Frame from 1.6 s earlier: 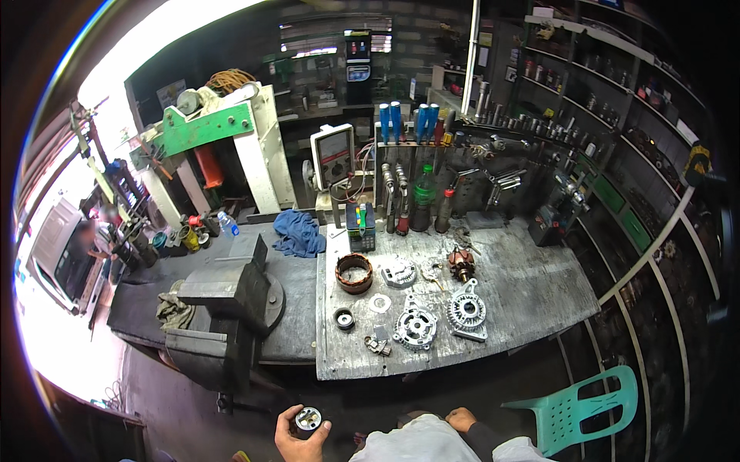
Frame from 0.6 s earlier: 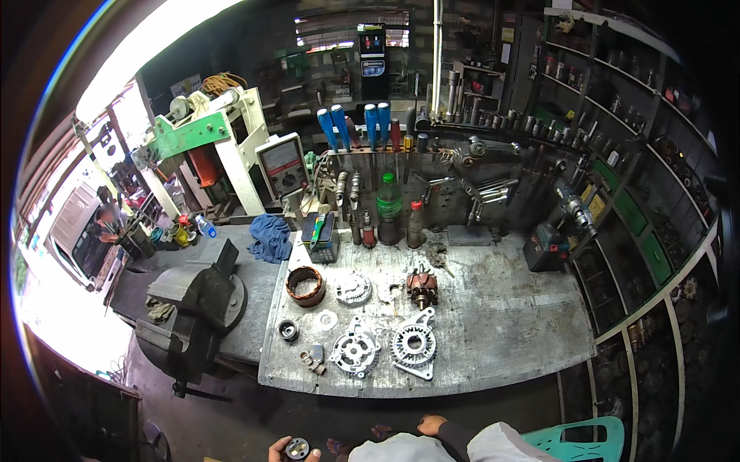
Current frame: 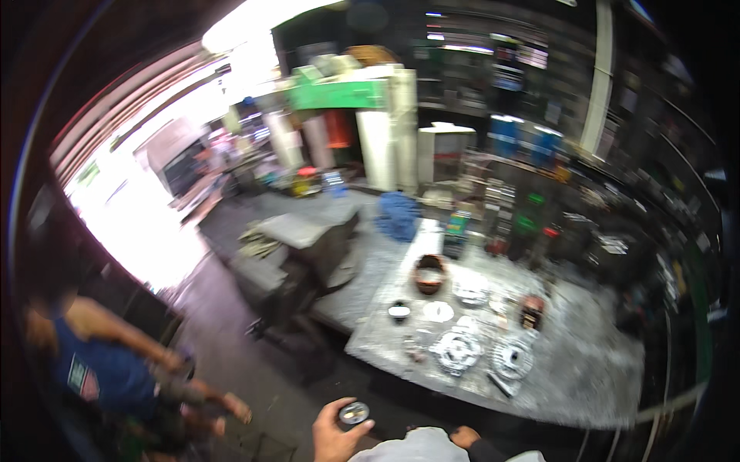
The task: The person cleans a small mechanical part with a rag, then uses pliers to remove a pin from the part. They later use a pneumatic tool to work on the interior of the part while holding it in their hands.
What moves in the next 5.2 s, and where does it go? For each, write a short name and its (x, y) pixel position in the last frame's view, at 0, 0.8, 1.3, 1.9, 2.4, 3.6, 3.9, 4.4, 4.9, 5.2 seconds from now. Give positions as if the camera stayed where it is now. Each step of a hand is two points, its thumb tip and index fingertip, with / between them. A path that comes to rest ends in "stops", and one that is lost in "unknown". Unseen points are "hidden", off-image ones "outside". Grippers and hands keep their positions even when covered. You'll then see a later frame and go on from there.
small round black cap with metal contacts: (353, 413) (276, 427) (232, 430) outside outside hidden hidden hidden hidden hidden
left hand: (372, 423)/(352, 400) outside (230, 441)/(229, 419) outside outside outside outside unknown
right hand: (448, 436)/(449, 436) (394, 407)/(394, 402) (344, 394)/(343, 394) (322, 443)/(321, 439) outside outside outside outside outside outside

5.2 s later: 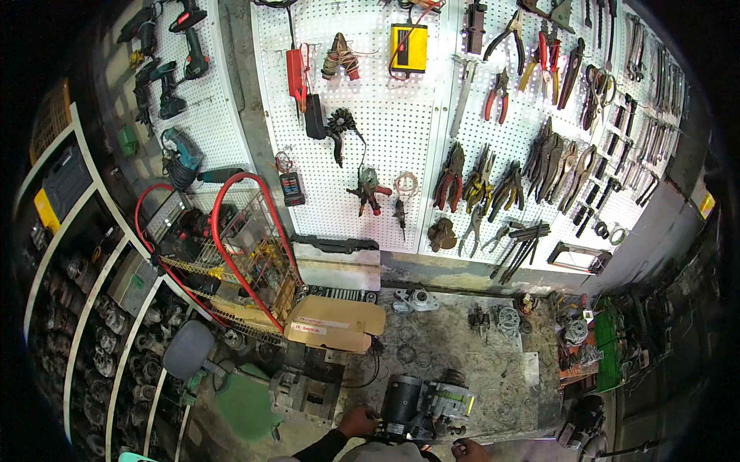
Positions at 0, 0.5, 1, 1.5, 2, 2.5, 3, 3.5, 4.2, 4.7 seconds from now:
probe tool with green wire and red clip: (368, 189) (368, 189) (368, 189) (370, 190) (371, 193) (370, 192) (368, 200) (371, 229) (476, 440) outside
left hand: (380, 424)/(377, 418) (399, 411)/(400, 405) (406, 300)/(407, 302) (369, 188)/(367, 177) (369, 187)/(366, 166) (375, 189)/(368, 172) (373, 188)/(362, 182) (375, 209)/(366, 209) (481, 445)/(480, 435) outside
right hand: (453, 446)/(455, 440) (452, 450)/(454, 445) (451, 450)/(452, 446) (451, 450)/(455, 446) (453, 449)/(457, 446) (451, 450)/(454, 447) (449, 451)/(451, 448) (448, 459)/(450, 454) outside/(462, 452) outside

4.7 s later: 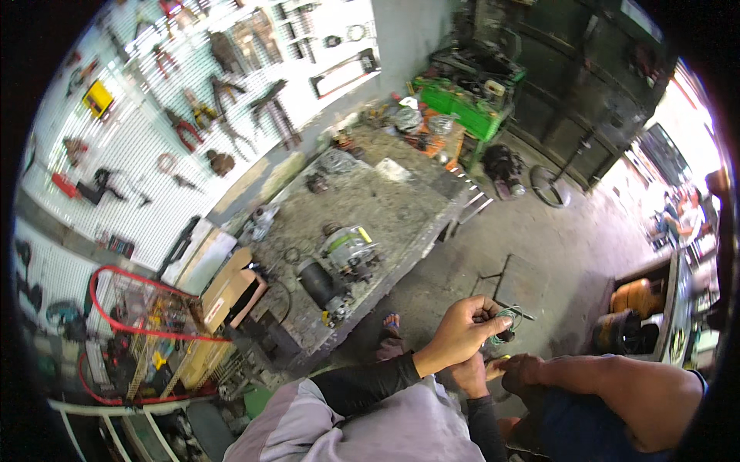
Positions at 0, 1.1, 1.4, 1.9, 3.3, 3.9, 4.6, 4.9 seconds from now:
probe tool with green wire and red clip: (499, 330) (636, 396) (668, 416) hidden (681, 407) (690, 393) stops
left hand: (506, 322)/(499, 322) (645, 396)/(639, 397) (663, 425)/(657, 424) unknown
right hand: (444, 358)/(451, 356) (645, 387)/(645, 370) unknown

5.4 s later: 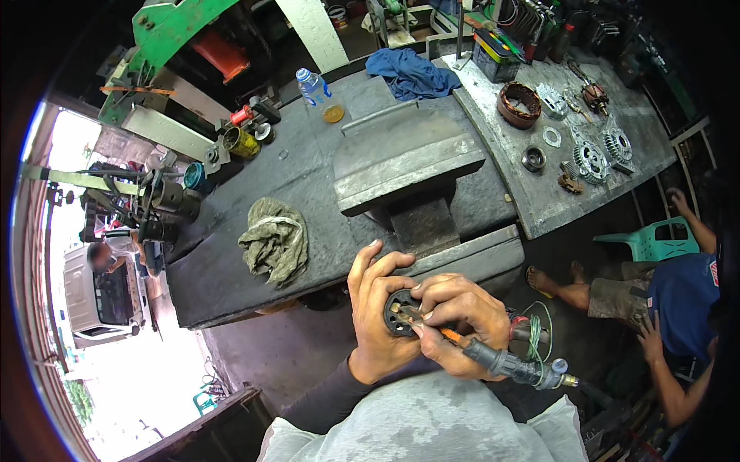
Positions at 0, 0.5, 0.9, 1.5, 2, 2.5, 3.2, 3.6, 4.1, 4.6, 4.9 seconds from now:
probe tool with green wire and red clip: (511, 365) (519, 343) (517, 341) (521, 334) (520, 337) (517, 337) (520, 335) (517, 338) (518, 332) (520, 335) (515, 339)

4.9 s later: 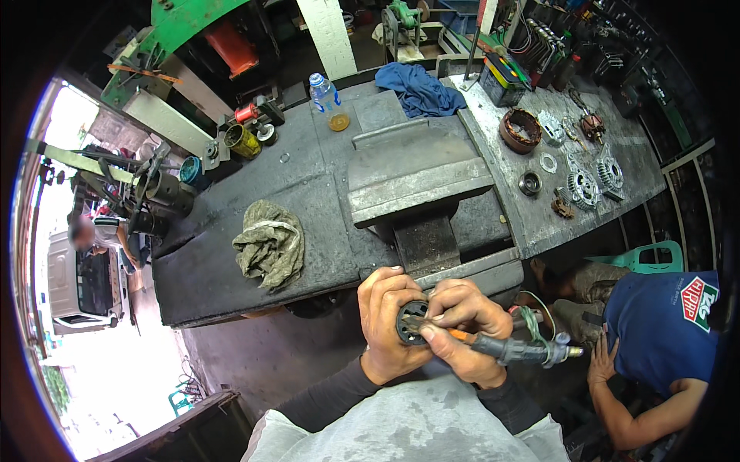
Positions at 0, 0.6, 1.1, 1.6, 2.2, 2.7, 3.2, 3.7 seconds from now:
probe tool with green wire and red clip: (516, 351) (515, 353) (521, 346) (520, 351) (512, 367) (522, 365) (524, 369) (519, 385)
left hand: (443, 316)/(420, 296) (441, 315)/(421, 297) (441, 313)/(422, 295) (445, 312)/(422, 294) (449, 316)/(421, 296) (442, 331)/(417, 298) (440, 327)/(428, 304) (442, 339)/(425, 315)
right hand: (427, 331)/(443, 324) (425, 331)/(441, 326) (430, 329)/(447, 323) (431, 327)/(449, 321) (427, 329)/(444, 327) (433, 331)/(452, 326) (432, 350)/(448, 344) (422, 354)/(437, 350)

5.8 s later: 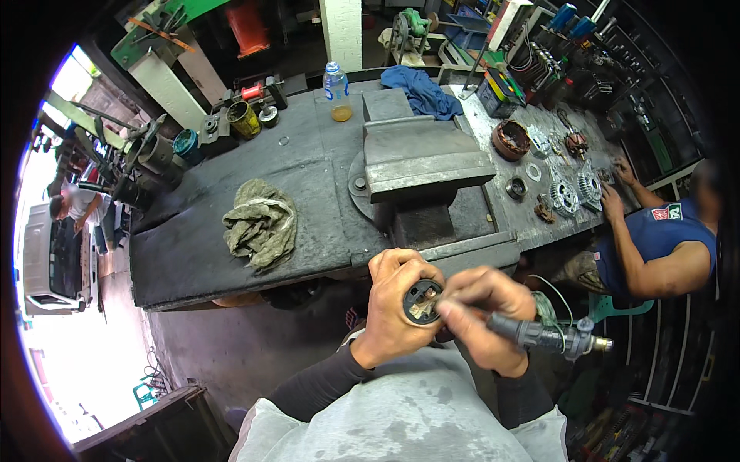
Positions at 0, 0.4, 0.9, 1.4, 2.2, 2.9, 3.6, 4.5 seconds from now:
probe tool with green wire and red clip: (540, 335) (538, 338) (548, 323) (536, 337) (530, 340) (546, 317) (527, 334) (539, 312)

